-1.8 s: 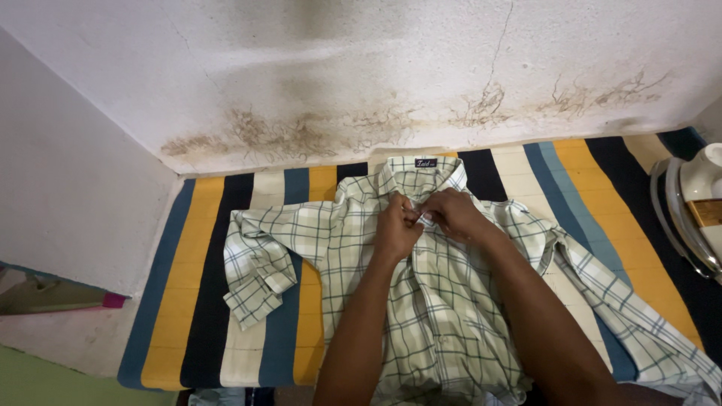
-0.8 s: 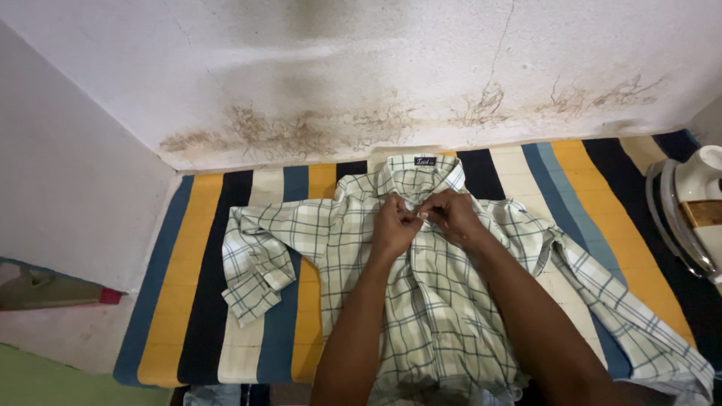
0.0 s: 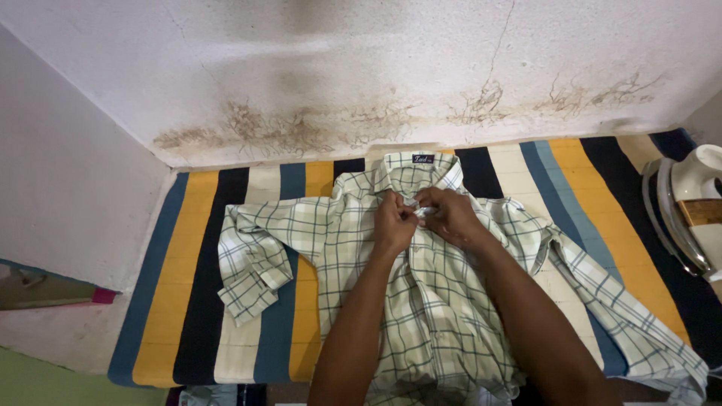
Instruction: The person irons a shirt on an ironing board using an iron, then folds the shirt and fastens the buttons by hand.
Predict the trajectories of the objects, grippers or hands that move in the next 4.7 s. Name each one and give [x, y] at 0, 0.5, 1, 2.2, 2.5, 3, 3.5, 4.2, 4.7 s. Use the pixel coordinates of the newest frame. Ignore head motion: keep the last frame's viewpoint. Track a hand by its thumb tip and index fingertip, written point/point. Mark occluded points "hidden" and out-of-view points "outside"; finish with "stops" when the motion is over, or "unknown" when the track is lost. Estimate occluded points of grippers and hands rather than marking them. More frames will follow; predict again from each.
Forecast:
left hand: [414, 214]/[403, 207] [413, 216]/[404, 204] [412, 212]/[411, 190] [397, 195]/[394, 181] [405, 187]/[408, 179] [406, 188]/[409, 186] [407, 185]/[408, 182] stops
right hand: [419, 223]/[417, 199] [433, 208]/[429, 194] [443, 195]/[436, 181] [427, 190]/[420, 183] [423, 191]/[417, 182] stops

